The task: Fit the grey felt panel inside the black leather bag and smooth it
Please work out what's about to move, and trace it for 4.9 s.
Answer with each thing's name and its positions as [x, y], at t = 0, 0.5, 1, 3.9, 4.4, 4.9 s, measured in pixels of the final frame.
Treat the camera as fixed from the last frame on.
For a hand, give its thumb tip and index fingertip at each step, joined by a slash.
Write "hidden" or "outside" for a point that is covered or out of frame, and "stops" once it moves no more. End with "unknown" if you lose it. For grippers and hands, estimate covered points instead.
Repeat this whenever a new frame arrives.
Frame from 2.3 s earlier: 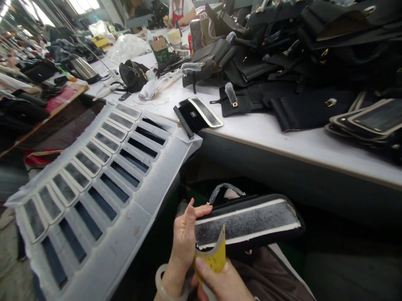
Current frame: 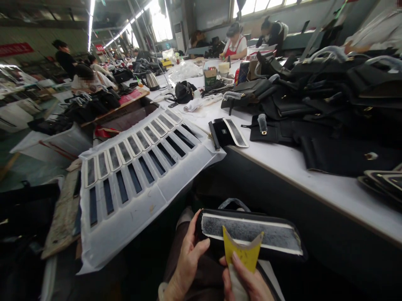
black leather bag with grey felt panel: [251, 234] [250, 231] [246, 233] [247, 234] [245, 233] [243, 232]
yellow scraper tool: [241, 256] [225, 264] [208, 272] [211, 265] [258, 205] [291, 162]
left hand: [207, 238]/[201, 210] [205, 233]/[200, 211] [198, 232]/[200, 213] [199, 222]/[202, 209] unknown

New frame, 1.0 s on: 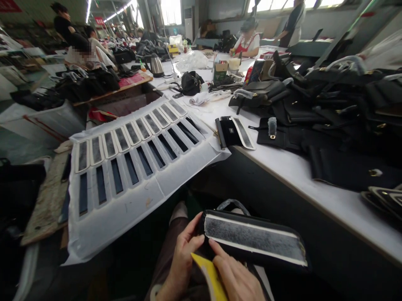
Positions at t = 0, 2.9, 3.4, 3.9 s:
yellow scraper tool: [210, 276] [214, 269] [266, 211] [301, 170]
left hand: [202, 233]/[203, 213] [203, 223]/[206, 208] unknown
right hand: [217, 281]/[209, 262] [205, 277]/[201, 254] unknown

